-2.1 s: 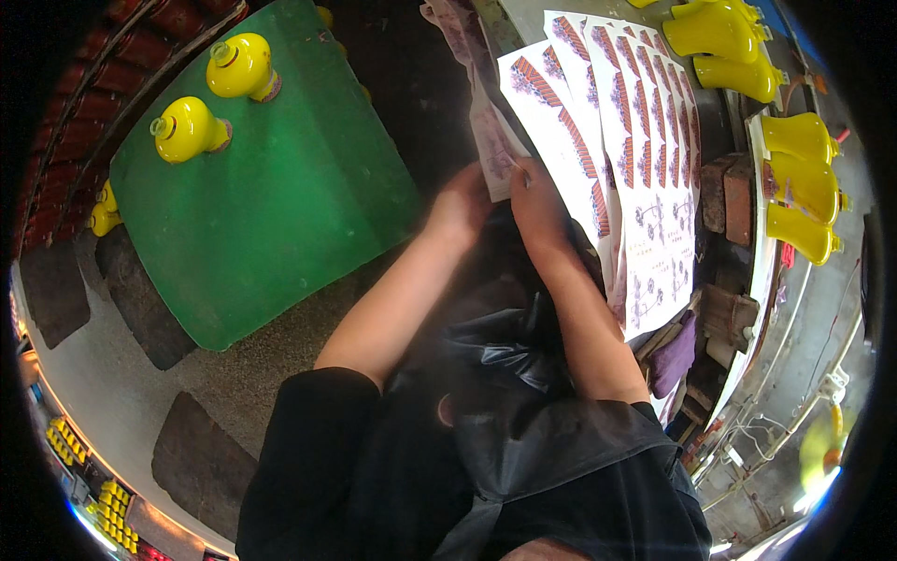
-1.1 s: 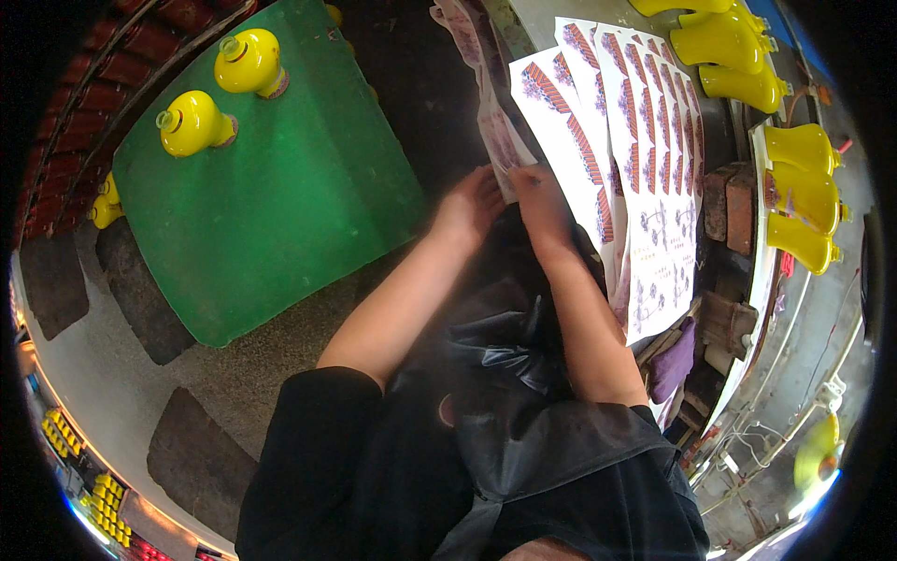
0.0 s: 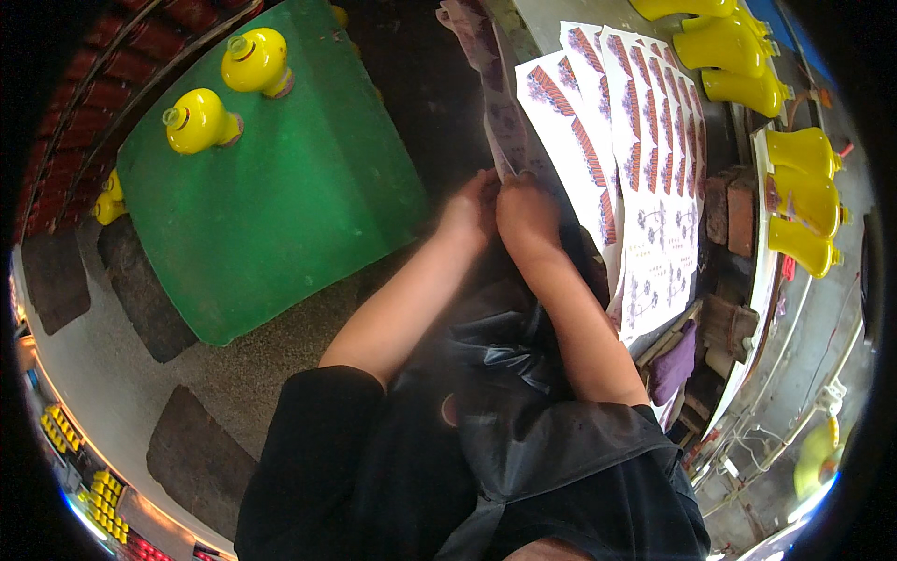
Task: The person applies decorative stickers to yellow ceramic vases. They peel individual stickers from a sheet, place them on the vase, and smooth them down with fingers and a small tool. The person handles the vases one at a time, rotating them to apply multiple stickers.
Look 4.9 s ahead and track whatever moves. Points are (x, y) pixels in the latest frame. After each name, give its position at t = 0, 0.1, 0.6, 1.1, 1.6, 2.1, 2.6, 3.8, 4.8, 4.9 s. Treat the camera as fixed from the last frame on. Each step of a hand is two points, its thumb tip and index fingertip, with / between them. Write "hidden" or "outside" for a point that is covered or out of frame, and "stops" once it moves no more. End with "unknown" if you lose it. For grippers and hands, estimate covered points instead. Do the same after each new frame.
decal sheets with pink panels and dark stripes: (499, 109) (499, 109) (499, 114) (497, 105) (488, 99) (469, 113) (409, 208) (554, 293) (624, 195) (625, 192)
left hand: (479, 170)/(502, 170) (480, 169)/(503, 170) (499, 170)/(503, 162) (492, 162)/(503, 159) (464, 106)/(472, 109) (450, 112)/(454, 99) (350, 192)/(345, 151) (377, 245)/(426, 174) (587, 161)/(583, 142) (584, 152)/(581, 135)
right hand: (505, 191)/(509, 191) (507, 189)/(510, 190) (525, 172)/(528, 175) (518, 177)/(513, 176) (520, 204)/(507, 192) (497, 259)/(476, 243) (484, 342)/(455, 344) (628, 403)/(635, 393) (671, 267)/(678, 254) (662, 274)/(670, 255)

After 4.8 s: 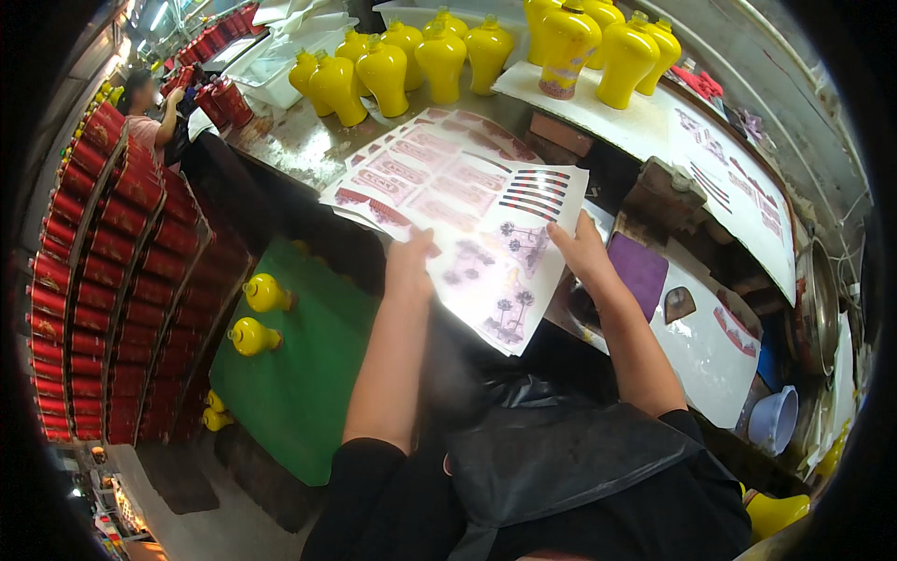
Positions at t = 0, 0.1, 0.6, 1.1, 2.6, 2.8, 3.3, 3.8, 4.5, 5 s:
decal sheets with pink panels and dark stripes: (469, 224) (464, 223) (444, 251) (448, 251) (451, 121) (472, 153) (468, 154) (514, 105) (576, 41) outside
stack of decal sheets with red-purple bands: (469, 133) (469, 133) (469, 133) (414, 159) (317, 90) (333, 128) (350, 104) outside outside hidden
left hand: (430, 231)/(428, 222) (419, 229)/(418, 221) (411, 268)/(413, 255) (427, 279)/(428, 270) (351, 179)/(345, 158) (366, 202)/(359, 171) (393, 226)/(389, 202) (310, 212)/(350, 198) (523, 209)/(475, 128) (341, 99)/(307, 69)
right hand: (551, 226)/(561, 211) (547, 237)/(556, 218) (567, 239)/(575, 235) (553, 218)/(546, 214) (582, 155)/(578, 154) (587, 184)/(587, 172) (567, 203)/(568, 196) (627, 201)/(619, 208) (616, 171)/(597, 173) (596, 227)/(580, 208)

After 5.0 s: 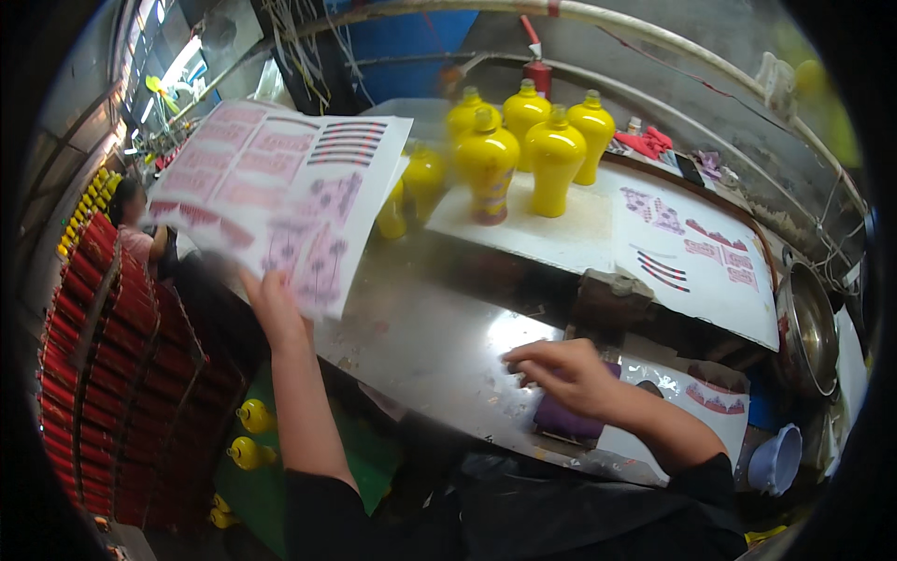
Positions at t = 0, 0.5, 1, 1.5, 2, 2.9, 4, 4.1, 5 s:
decal sheets with pink panels and dark stripes: (280, 196) (368, 129) (415, 123) (415, 123) (415, 123) (415, 123) (415, 123) (415, 123) hidden
yellow ceramic vase: (554, 161) (554, 161) (554, 161) (554, 161) (554, 161) (554, 161) (564, 168) (568, 175) (599, 349)
small brown scraper: (649, 390) (640, 401) (640, 415) (638, 409) (633, 395) (640, 412) (632, 462) (630, 462) (591, 438)
left hand: (283, 273)/(254, 239) (344, 134)/(328, 117) (391, 115)/(388, 127) (365, 160)/(368, 154) (450, 306)/(458, 295) (539, 358)/(533, 329) (572, 132)/(567, 115) (571, 142)/(567, 120) (602, 330)/(595, 283)
right hand: (520, 370)/(503, 354) (629, 354)/(620, 350) (638, 372)/(630, 369) (634, 378)/(630, 366) (643, 410)/(654, 383) (659, 401)/(656, 384) (635, 414)/(627, 412) (635, 410)/(627, 409) (611, 370)/(624, 344)

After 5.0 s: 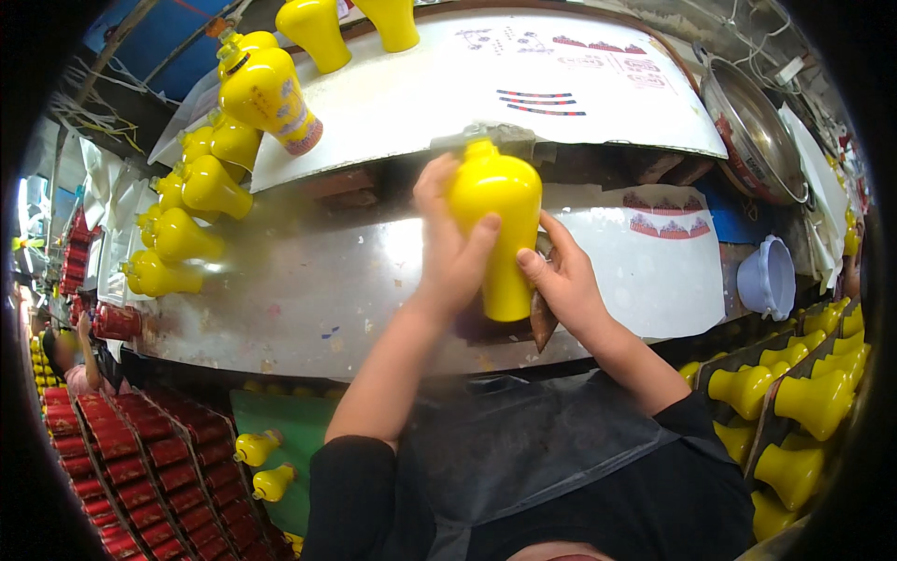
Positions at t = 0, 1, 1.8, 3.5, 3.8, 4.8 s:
yellow ceramic vase: (499, 224) (496, 225) (474, 226) (499, 223) (494, 224) (496, 217)
small brown scraper: (542, 320) (535, 325) (699, 219) (576, 213) (575, 223) (654, 299)
left hand: (484, 207)/(449, 155) (502, 242)/(444, 201) (477, 255)/(418, 204) (519, 259)/(449, 210) (506, 263)/(440, 216) (628, 267)/(624, 249)
right hand: (519, 249)/(527, 207) (519, 272)/(544, 206) (711, 167)/(707, 149) (542, 168)/(493, 139) (537, 173)/(496, 137) (662, 252)/(662, 238)

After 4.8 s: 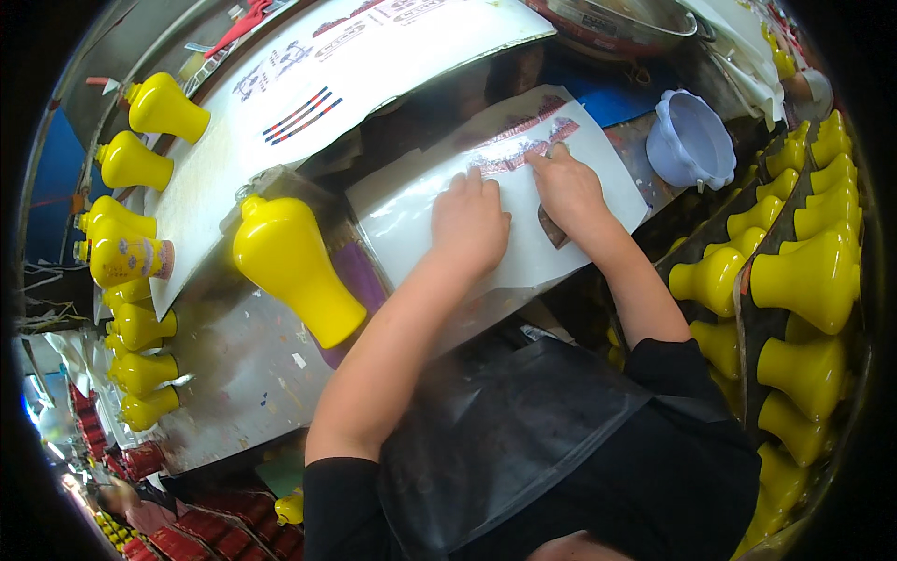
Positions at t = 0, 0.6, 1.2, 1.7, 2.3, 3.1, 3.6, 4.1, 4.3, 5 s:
small brown scraper: (554, 227) (550, 202) (559, 269) (485, 293) (446, 337) (464, 309) (370, 252) (378, 228) (447, 302) (432, 333)
red-purple curved sticker strip: (521, 153) (495, 162) (461, 199) (335, 336) (319, 337) (351, 318) (370, 313) (371, 316) (364, 315) (361, 310)
left hand: (498, 213)/(488, 195) (486, 176)/(511, 198) (459, 195)/(462, 191) (334, 324)/(337, 299) (304, 335)/(306, 328) (304, 331)/(298, 320) (346, 315)/(312, 288) (340, 320)/(310, 290) (329, 324)/(309, 290) (340, 318)/(307, 286)
right hand: (538, 174)/(534, 159) (514, 160)/(517, 158) (519, 206)/(514, 210) (434, 243)/(430, 244) (389, 289)/(398, 268) (411, 265)/(420, 238) (315, 197)/(293, 190) (320, 183)/(296, 174) (370, 260)/(357, 219) (362, 307)/(357, 242)

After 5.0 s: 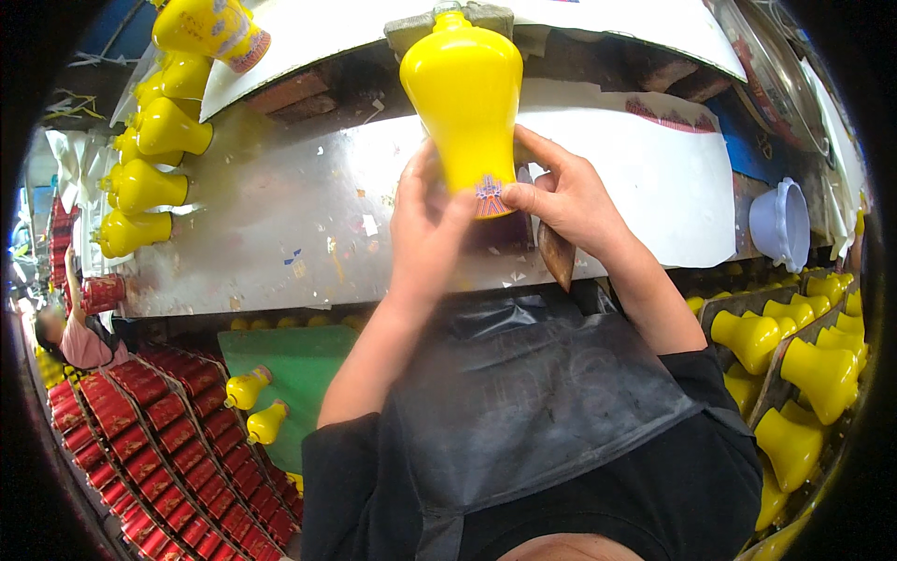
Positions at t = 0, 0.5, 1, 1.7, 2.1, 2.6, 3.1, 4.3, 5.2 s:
small brown scraper: (556, 255) (555, 257) (556, 259) (561, 256) (567, 253) (557, 256) (554, 254) (514, 184) (557, 258)
red-purple curved sticker strip: (489, 198) (490, 204) (491, 207) (499, 206) (496, 204) (491, 198) (489, 197) (473, 207) (473, 207)
left hand: (470, 194)/(433, 144) (471, 197)/(431, 150) (475, 201)/(437, 150) (481, 203)/(440, 151) (470, 203)/(433, 149) (472, 200)/(434, 143) (471, 198)/(434, 142) (489, 246)/(455, 191) (477, 233)/(438, 178)
right hand: (502, 194)/(511, 128) (507, 197)/(512, 134) (503, 201)/(509, 135) (512, 201)/(510, 140) (517, 189)/(510, 134) (509, 192)/(510, 129) (507, 187)/(507, 131) (522, 175)/(518, 138) (546, 198)/(524, 180)

